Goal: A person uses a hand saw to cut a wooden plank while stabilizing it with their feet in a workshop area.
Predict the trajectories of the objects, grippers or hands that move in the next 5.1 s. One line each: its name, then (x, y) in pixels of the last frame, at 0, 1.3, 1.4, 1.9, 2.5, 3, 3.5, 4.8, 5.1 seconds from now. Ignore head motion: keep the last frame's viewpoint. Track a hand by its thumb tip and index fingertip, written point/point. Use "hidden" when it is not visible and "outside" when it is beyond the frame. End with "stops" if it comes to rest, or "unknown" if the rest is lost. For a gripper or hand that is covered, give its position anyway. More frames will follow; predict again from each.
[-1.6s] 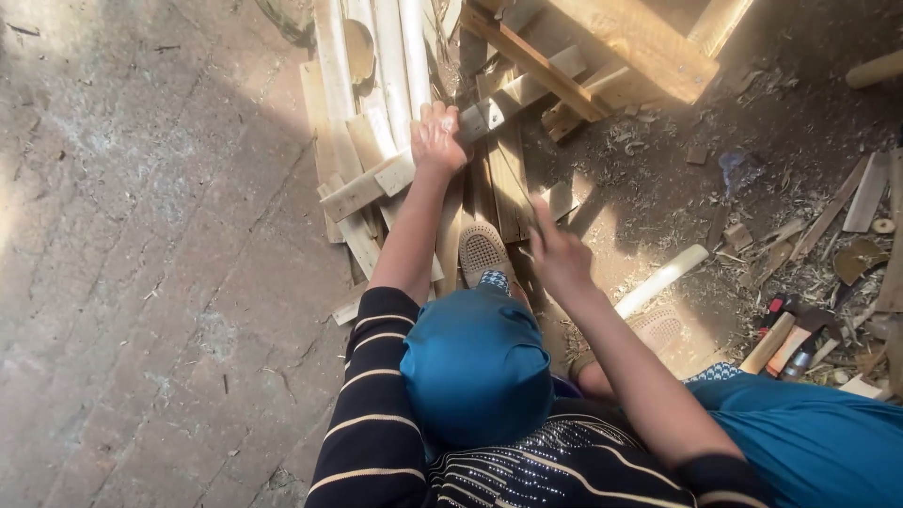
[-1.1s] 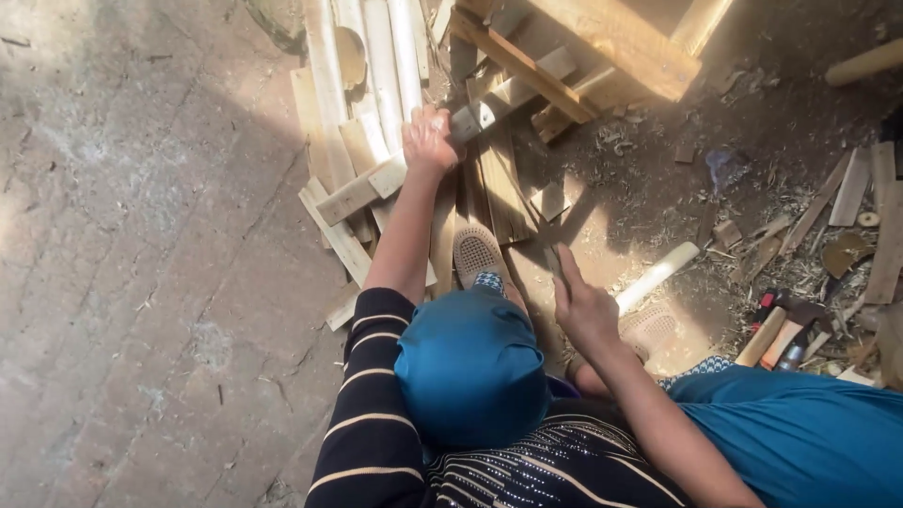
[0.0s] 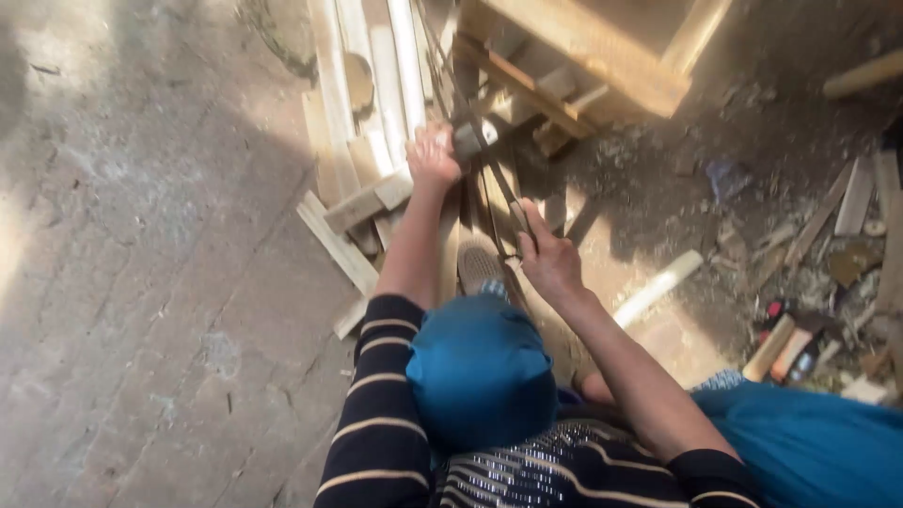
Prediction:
hand saw with wooden handle: (483, 141) (594, 328) stops
short notched wooden piece: (435, 159) (587, 318) (604, 337) (649, 339) (656, 333) (706, 358) (725, 384) (687, 339) (665, 338)
left hand: (448, 153)/(449, 133) (633, 340)/(600, 326) (651, 353)/(611, 338) (701, 357)/(646, 342) (740, 350)/(663, 341) (744, 366)/(689, 349) (740, 414)/(726, 363) (679, 360)/(686, 323) (663, 372)/(665, 323)
right hand: (520, 238)/(524, 203) (666, 318)/(643, 270) (764, 381)/(711, 283) (745, 361)/(720, 319) (742, 341)/(740, 325) (800, 399)/(792, 356) (807, 410)/(814, 386) (748, 353)/(740, 314) (759, 320)/(706, 312)

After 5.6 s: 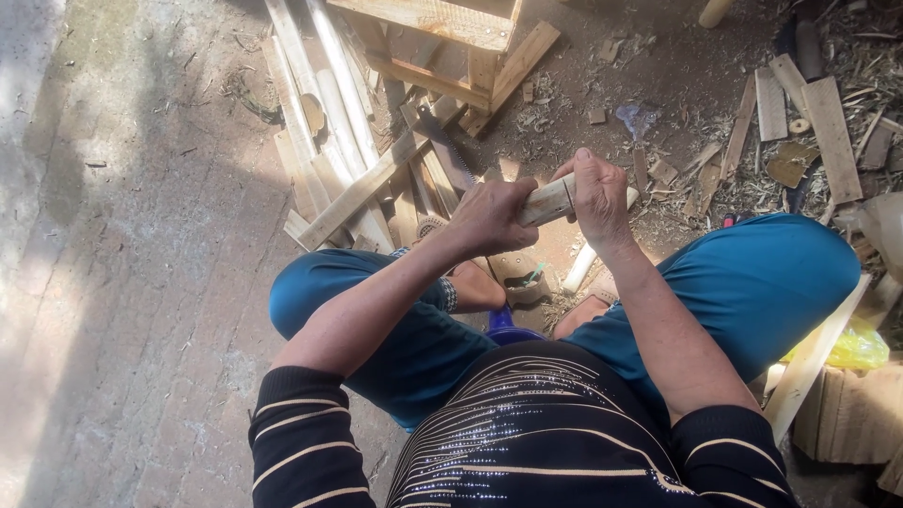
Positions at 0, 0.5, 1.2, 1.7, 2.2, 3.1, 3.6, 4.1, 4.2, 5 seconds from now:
hand saw with wooden handle: (459, 181) (459, 181) (459, 181) (459, 181) (459, 181) (459, 181) (459, 181) (402, 185) (405, 182) (398, 189)
short notched wooden piece: (533, 207) (532, 205) (526, 175) (482, 177) (468, 184) (377, 177) stops
left hand: (531, 233)/(532, 206) (538, 246)/(538, 166) (453, 162)/(471, 128) (419, 139)/(435, 109) (435, 195)/(442, 157) (378, 194)/(365, 183) (380, 191)/(371, 172) (389, 182)/(370, 167) stops
right hand: (580, 150)/(552, 178) (594, 151)/(560, 171) (616, 166)/(586, 182) (547, 208)/(539, 216) (548, 165)/(511, 176) (515, 296)/(525, 272) (510, 305)/(511, 274) (503, 296)/(519, 271) (510, 292)/(524, 269) (499, 301)/(516, 285)

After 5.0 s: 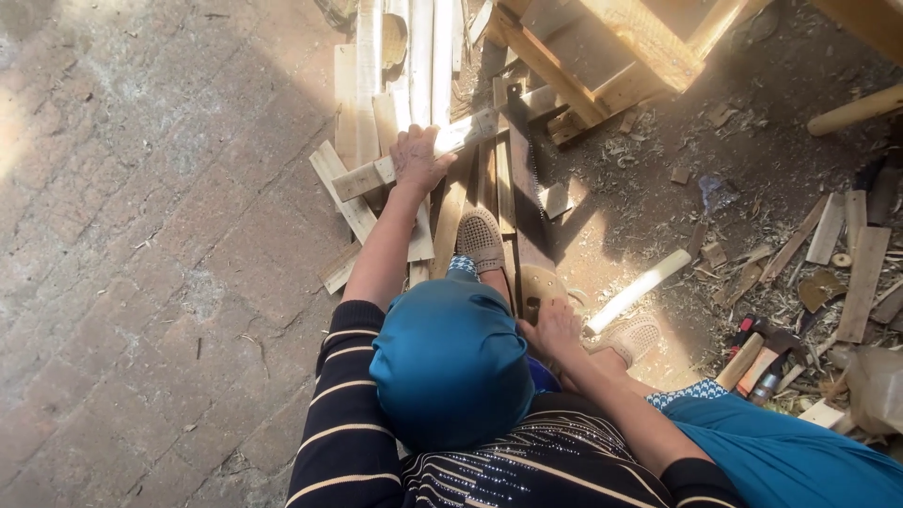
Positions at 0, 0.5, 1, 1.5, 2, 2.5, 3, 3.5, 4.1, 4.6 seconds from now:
hand saw with wooden handle: (529, 214) (550, 219) (526, 201) (513, 189) (510, 186) (516, 189) (516, 194) (501, 147) (502, 146) (502, 137)
short notched wooden piece: (440, 144) (438, 145) (433, 145) (434, 140) (441, 166) (437, 144) (447, 131) stops
left hand: (452, 159)/(438, 134) (452, 160)/(438, 135) (451, 158)/(442, 128) (438, 158)/(430, 123) (412, 262)/(391, 214) (418, 166)/(410, 130) (457, 135)/(453, 126) (448, 139)/(450, 133) (459, 137)/(449, 120) (452, 138)/(444, 128)
right hand: (518, 324)/(538, 313) (556, 309)/(563, 317) (549, 291)/(563, 309) (543, 282)/(558, 302) (557, 279)/(564, 297) (553, 285)/(557, 302) (543, 278)/(541, 307) (525, 226)/(525, 256) (521, 218)/(528, 242) (529, 206)/(527, 236)

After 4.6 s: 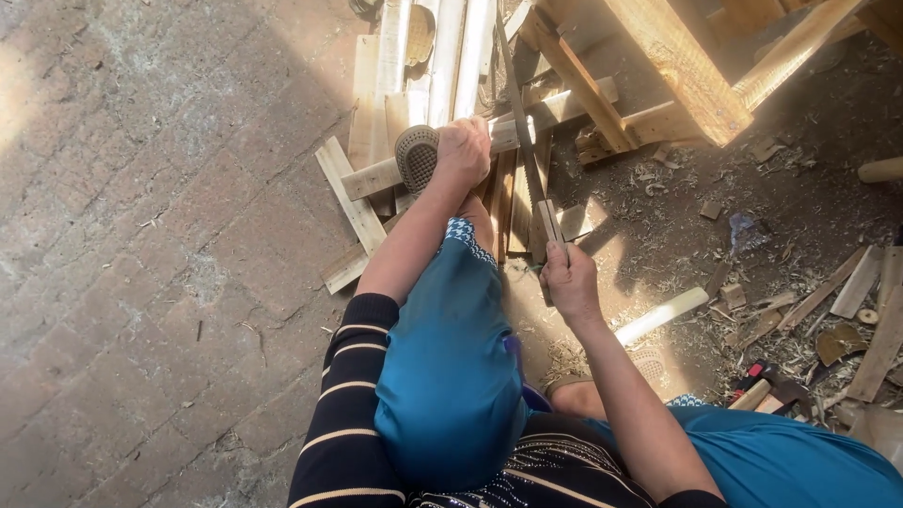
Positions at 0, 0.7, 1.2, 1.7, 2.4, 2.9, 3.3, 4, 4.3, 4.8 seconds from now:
hand saw with wooden handle: (529, 155) (522, 134) (514, 128) (518, 168) (534, 199) (523, 128) (533, 197) (516, 135) (514, 127) (516, 157)
left hand: (476, 146)/(469, 135) (478, 148)/(474, 134) (475, 145)/(470, 134) (467, 143)/(469, 135) (479, 158)/(471, 127) (471, 116)/(473, 113) (471, 124)/(473, 108) (462, 143)/(469, 123) (479, 149)/(464, 122) (475, 151)/(472, 127)
right hand: (550, 243)/(544, 274) (539, 222)/(539, 249) (530, 214)/(541, 234) (554, 275)/(556, 302) (563, 314)/(564, 338) (541, 208)/(547, 228) (557, 301)/(558, 328) (522, 218)/(531, 238) (523, 208)/(533, 228) (531, 251)/(539, 272)

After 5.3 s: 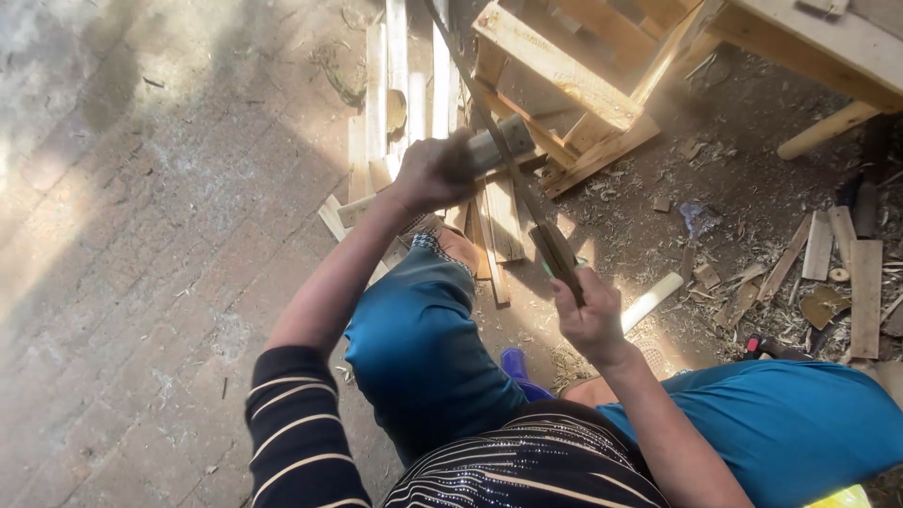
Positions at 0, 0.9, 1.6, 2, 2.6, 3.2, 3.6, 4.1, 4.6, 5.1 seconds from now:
hand saw with wooden handle: (511, 167) outside (870, 271) (840, 252) (776, 237) (824, 252) (755, 240) (545, 230) (515, 194) (504, 199)
short notched wooden piece: (463, 159) (653, 398) (679, 360) (682, 343) (673, 320) (633, 305) (580, 245) (405, 190) (435, 182) (435, 180)
left hand: (475, 187)/(474, 158) (724, 416)/(676, 427) (774, 375)/(733, 381) (760, 355)/(743, 360) (703, 323)/(681, 327) (655, 248)/(658, 242) (610, 204)/(609, 202) (444, 139)/(435, 145) (454, 145)/(446, 140) (458, 191)/(447, 161)
right hand: (557, 283)/(560, 300) (794, 433)/(790, 427) (758, 371)/(764, 380) (742, 347)/(750, 356) (700, 327)/(715, 335) (736, 335)/(734, 347) (699, 349)/(701, 358) (573, 333)/(582, 345) (543, 273)/(552, 285) (528, 260)/(544, 275)

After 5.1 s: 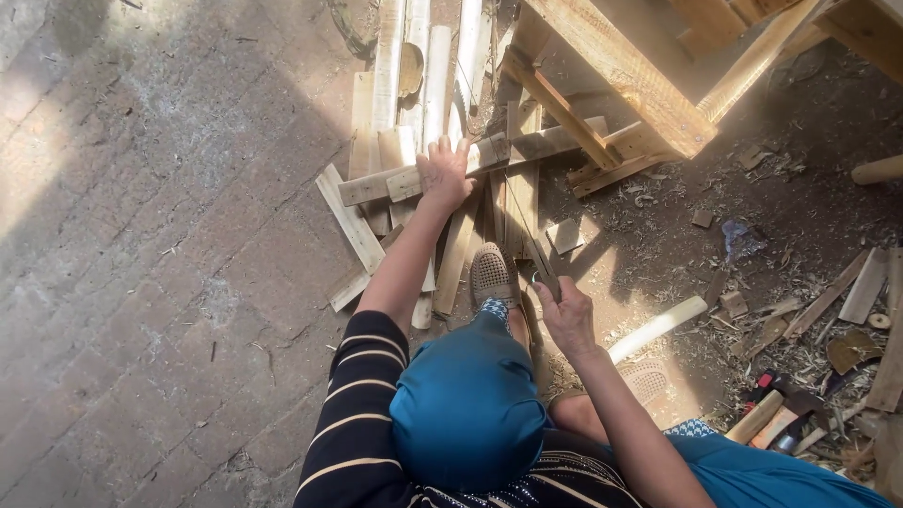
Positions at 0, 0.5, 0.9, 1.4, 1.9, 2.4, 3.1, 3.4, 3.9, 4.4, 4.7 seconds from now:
hand saw with wooden handle: (521, 209) (531, 233) (516, 206) (527, 214) (525, 221) (516, 264) (524, 236) (514, 225) (523, 250) (527, 263) (499, 208)
short notched wooden piece: (446, 168) (450, 165) (445, 163) (427, 154) (451, 180) (433, 214) (449, 204) (445, 202) stops
left hand: (471, 182)/(462, 148) (468, 176)/(464, 151) (467, 178)/(458, 144) (456, 135)/(436, 118) (461, 144)/(441, 115) (432, 179)/(412, 156) (476, 217)/(466, 192) (461, 204)/(462, 192) stops
right hand: (537, 283)/(552, 300) (549, 319)/(561, 340) (538, 292)/(553, 309) (560, 310)/(572, 332) (555, 316)/(568, 331) (552, 336)/(568, 351) (550, 320)/(562, 340) (537, 299)/(550, 322) (557, 339)/(574, 362) (549, 358)/(566, 378) (523, 281)/(540, 301)

